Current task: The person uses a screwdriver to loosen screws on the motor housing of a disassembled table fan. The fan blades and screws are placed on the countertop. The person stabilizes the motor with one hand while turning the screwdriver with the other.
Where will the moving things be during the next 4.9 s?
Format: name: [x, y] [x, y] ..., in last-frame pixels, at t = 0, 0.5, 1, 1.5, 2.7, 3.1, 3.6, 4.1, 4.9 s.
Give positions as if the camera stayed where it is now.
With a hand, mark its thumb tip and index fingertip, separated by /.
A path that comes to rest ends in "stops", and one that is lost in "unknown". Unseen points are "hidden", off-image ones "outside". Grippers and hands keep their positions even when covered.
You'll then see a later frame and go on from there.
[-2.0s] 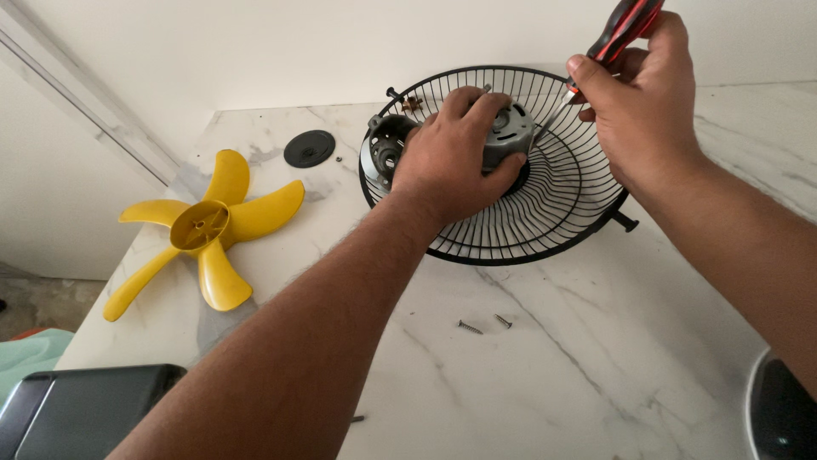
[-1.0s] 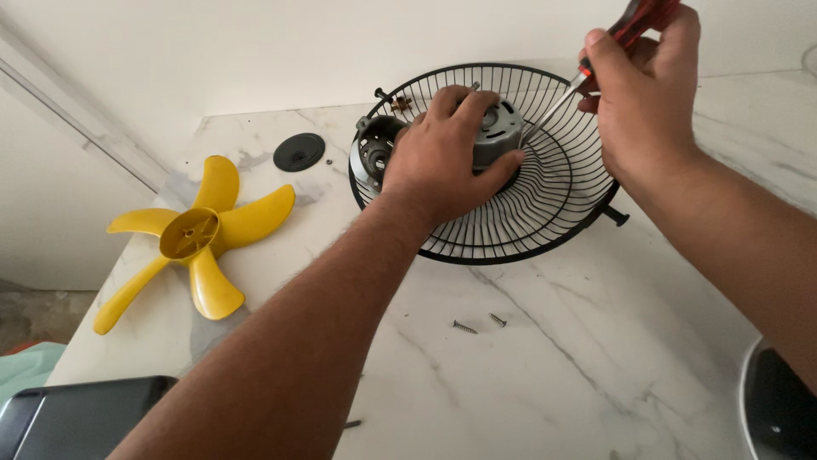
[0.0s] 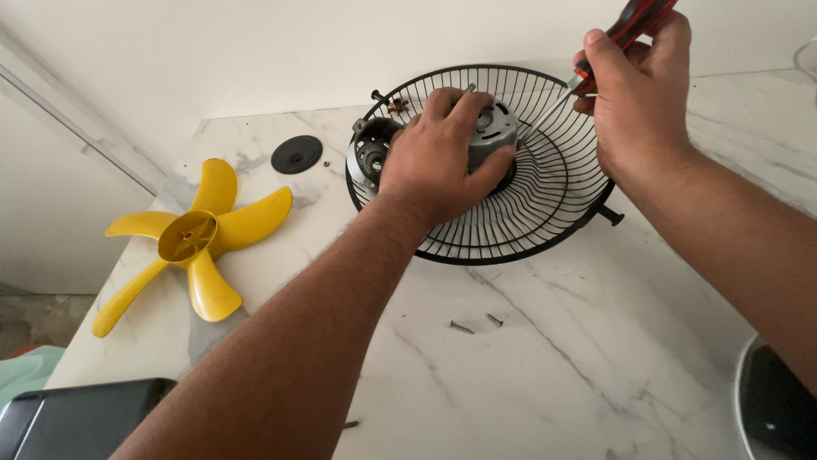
red and black screwdriver: [586, 72] [586, 70] [589, 71] [581, 66] [571, 60] [558, 60] [557, 60] [563, 62] [566, 61]
left hand: [509, 154]/[485, 93] [523, 178]/[480, 100] [497, 161]/[485, 93] [489, 166]/[483, 99] [499, 165]/[481, 95] stops
right hand: [598, 39]/[624, 24] [597, 37]/[624, 21] [597, 36]/[631, 15] [578, 44]/[605, 12] [575, 65]/[583, 26] [543, 67]/[565, 36] [559, 75]/[555, 53] [536, 73]/[560, 52] [547, 67]/[544, 45]

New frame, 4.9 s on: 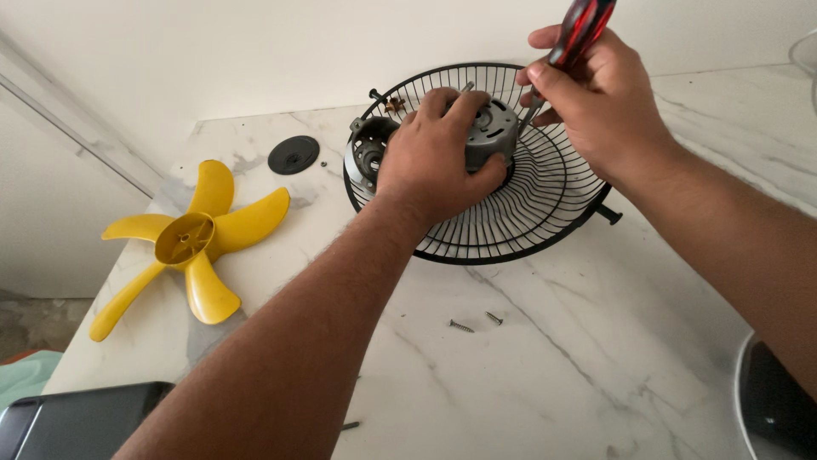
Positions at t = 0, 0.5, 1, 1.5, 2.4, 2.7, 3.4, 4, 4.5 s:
red and black screwdriver: [559, 61] [568, 59] [569, 70] [559, 67] [554, 68] [543, 69] [546, 71] [549, 70] [552, 71]
left hand: [494, 164]/[479, 96] [492, 163]/[477, 96] [494, 164]/[477, 95] [491, 164]/[475, 96] [498, 157]/[477, 93] [499, 155]/[477, 95] [503, 154]/[476, 95] [497, 160]/[480, 102] [515, 176]/[484, 96]
right hand: [540, 68]/[537, 45] [555, 54]/[552, 40] [568, 36]/[571, 32] [559, 77]/[571, 19] [542, 66]/[575, 15] [526, 75]/[555, 22] [542, 84]/[554, 21] [556, 80]/[579, 21] [557, 84]/[573, 24]

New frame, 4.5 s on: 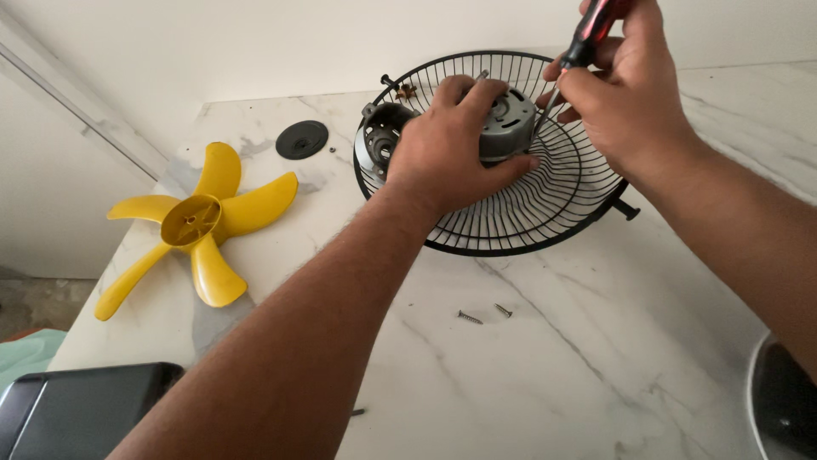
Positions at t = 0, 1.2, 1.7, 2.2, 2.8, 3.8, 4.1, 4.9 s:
left hand: [530, 167]/[501, 84] [526, 167]/[500, 85] [530, 157]/[501, 87] [523, 151]/[498, 87] stops
right hand: [577, 73]/[597, 11] [577, 70]/[599, 6] [581, 71]/[600, 9] [581, 73]/[601, 10] [562, 65]/[603, 4] [576, 62]/[577, 25] [573, 54]/[587, 17] [555, 42]/[572, 20]

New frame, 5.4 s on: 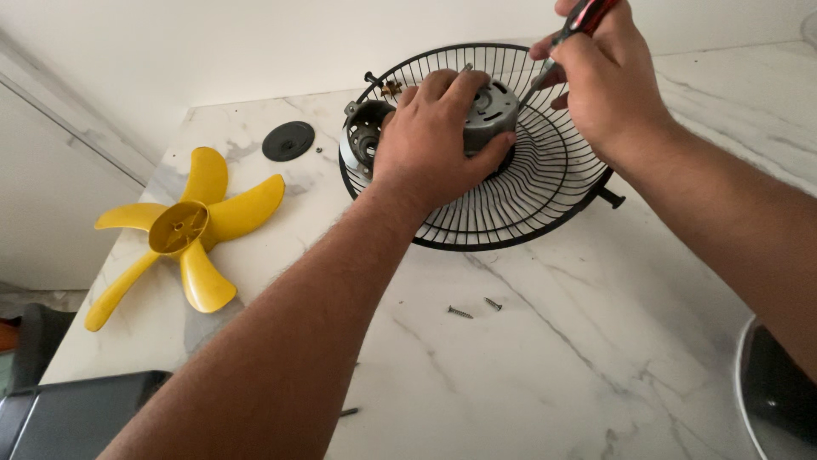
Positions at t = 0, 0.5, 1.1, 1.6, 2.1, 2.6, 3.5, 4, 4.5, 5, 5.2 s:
right hand: [566, 42]/[568, 12] [568, 39]/[562, 14] [555, 38]/[568, 21] [543, 29]/[558, 26] [559, 34]/[579, 15] [568, 42]/[579, 6] [573, 44]/[578, 4] [570, 44]/[579, 5] [553, 38]/[575, 4] [555, 32]/outside [569, 42]/outside

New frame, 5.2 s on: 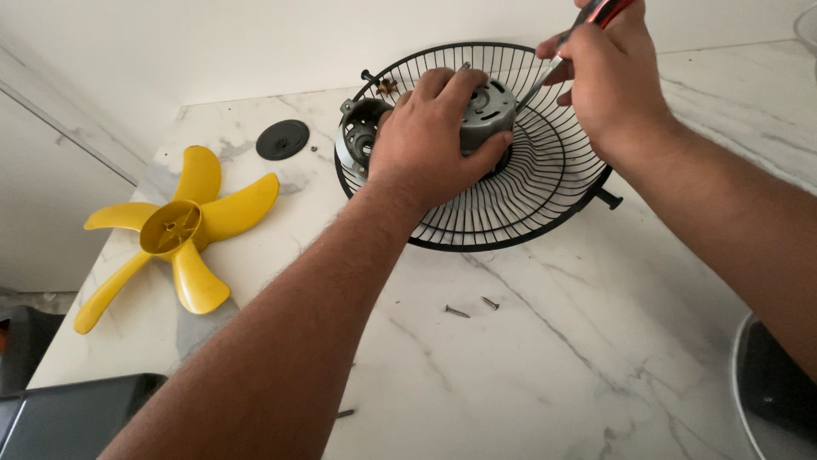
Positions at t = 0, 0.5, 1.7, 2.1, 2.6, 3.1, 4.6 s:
right hand: [567, 42]/outside [571, 33]/[575, 6] [545, 31]/[561, 30] [558, 29]/[581, 10] [554, 30]/[580, 10] [557, 29]/[580, 5] [583, 27]/[576, 11]

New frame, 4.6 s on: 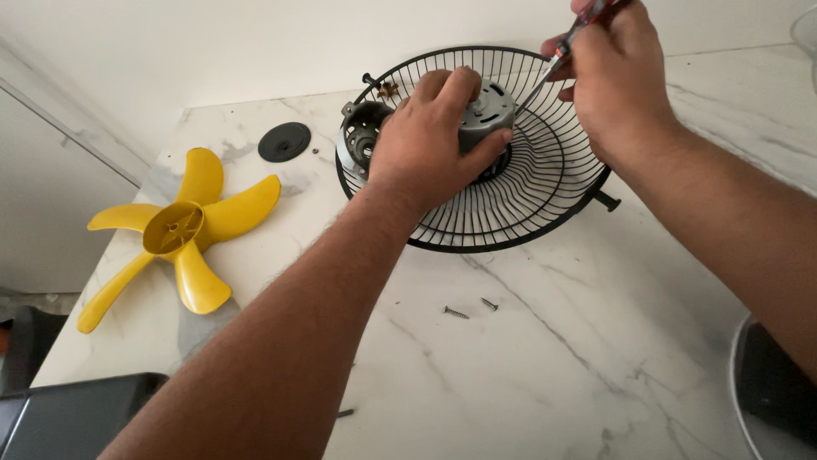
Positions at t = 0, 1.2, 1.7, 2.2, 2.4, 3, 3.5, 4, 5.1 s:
left hand: [504, 139]/[473, 92] [504, 140]/[469, 90] [504, 143]/[469, 89] [507, 143]/[472, 87] [508, 143]/[473, 89] [507, 142]/[472, 85] [505, 141]/[471, 87] [506, 138]/[464, 93] [514, 120]/[470, 91]
right hand: [587, 31]/[580, 15] [560, 25]/[574, 19] [573, 38]/[580, 12] [575, 50]/[578, 17] [552, 42]/[571, 17] [566, 51]/[580, 10] [578, 41]/[576, 18] [576, 30]/[566, 24] outside

